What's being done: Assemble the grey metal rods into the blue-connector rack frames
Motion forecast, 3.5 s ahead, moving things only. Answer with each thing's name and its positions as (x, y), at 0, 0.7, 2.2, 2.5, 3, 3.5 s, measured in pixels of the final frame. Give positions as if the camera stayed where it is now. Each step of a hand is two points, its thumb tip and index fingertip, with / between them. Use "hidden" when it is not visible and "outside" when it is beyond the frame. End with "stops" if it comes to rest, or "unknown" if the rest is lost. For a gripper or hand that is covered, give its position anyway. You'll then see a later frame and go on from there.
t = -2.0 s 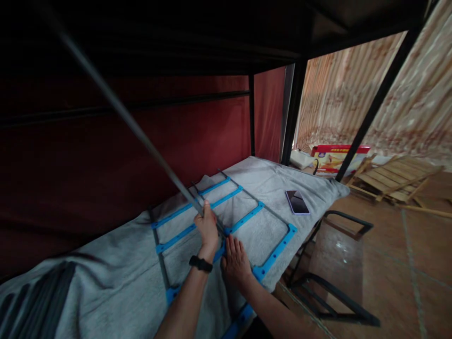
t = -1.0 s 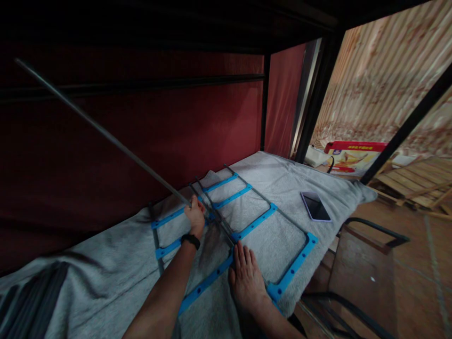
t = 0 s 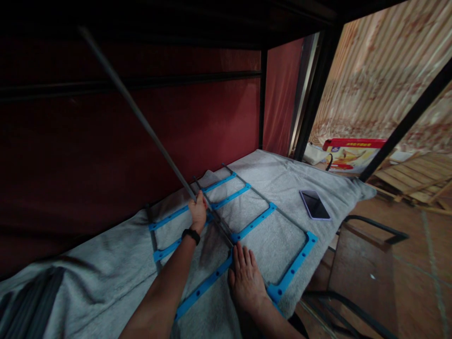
grey metal rod: (145, 125) (174, 127) (179, 152) stops
grey metal rod: hidden hidden hidden hidden outside (77, 328)
left hand: (201, 192)/(203, 203) (207, 191)/(207, 204) outside outside outside outside/(86, 335)
right hand: (230, 272)/(233, 249) (230, 273)/(233, 252) (234, 278)/(232, 257) (235, 277)/(232, 257) (236, 267)/(235, 248) (225, 252)/(224, 238)

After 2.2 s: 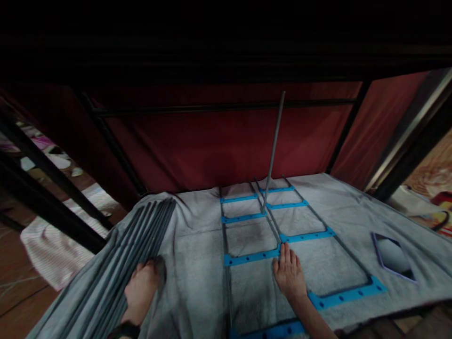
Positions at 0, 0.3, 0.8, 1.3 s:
grey metal rod: hidden hidden (159, 254) (197, 226)
left hand: (155, 266)/(157, 264) (150, 271)/(150, 266) (166, 254)/(163, 258) (200, 232)/(197, 233)
right hand: (278, 263)/(280, 246) (279, 263)/(280, 247) (280, 257)/(282, 244) (273, 241)/(274, 231)

